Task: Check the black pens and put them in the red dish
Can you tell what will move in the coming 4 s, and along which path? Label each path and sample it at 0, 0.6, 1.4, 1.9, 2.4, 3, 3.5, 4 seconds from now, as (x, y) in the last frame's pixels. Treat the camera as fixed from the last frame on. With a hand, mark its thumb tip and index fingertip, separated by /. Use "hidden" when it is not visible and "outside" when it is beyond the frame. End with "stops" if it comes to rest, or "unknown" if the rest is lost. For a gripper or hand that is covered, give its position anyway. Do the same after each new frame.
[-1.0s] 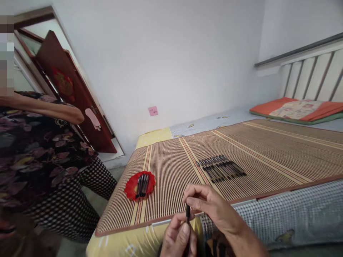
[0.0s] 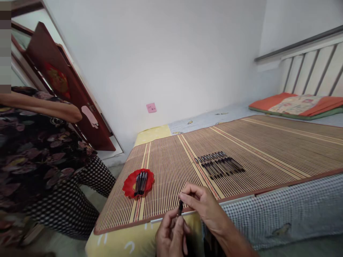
black pen: (180, 214) (172, 210) (173, 216) (173, 221) (176, 224) (178, 229) (184, 233) (184, 232)
clear and black pen cap: (197, 161) (197, 161) (183, 174) (177, 193) (176, 209) (178, 210) (184, 215) (184, 216)
left hand: (180, 215)/(182, 210) (175, 210)/(173, 208) unknown
right hand: (178, 194)/(184, 203) (183, 179)/(180, 182) (186, 178)/(181, 175) (178, 191)/(174, 187) (175, 209)/(173, 205) (178, 210)/(176, 209) (183, 205)/(179, 211) (182, 205)/(177, 209)

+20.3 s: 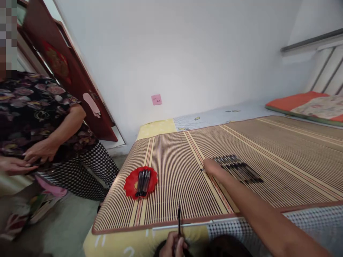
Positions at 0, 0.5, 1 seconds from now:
clear and black pen cap: (204, 168) (200, 185) (197, 207)
right hand: (201, 165)/(203, 161) (200, 185)/(197, 177) (199, 207)/(191, 197)

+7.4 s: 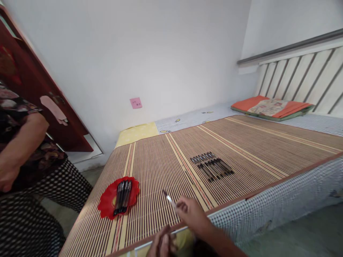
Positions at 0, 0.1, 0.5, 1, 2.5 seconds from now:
black pen: (171, 201) (161, 222) (159, 221) (160, 210) (172, 251)
thin black ink refill: hidden hidden hidden (178, 187) (199, 206)
right hand: (179, 210)/(176, 210) (175, 232)/(170, 230) (185, 176)/(187, 174) (178, 190)/(180, 193) (214, 188)/(207, 185)

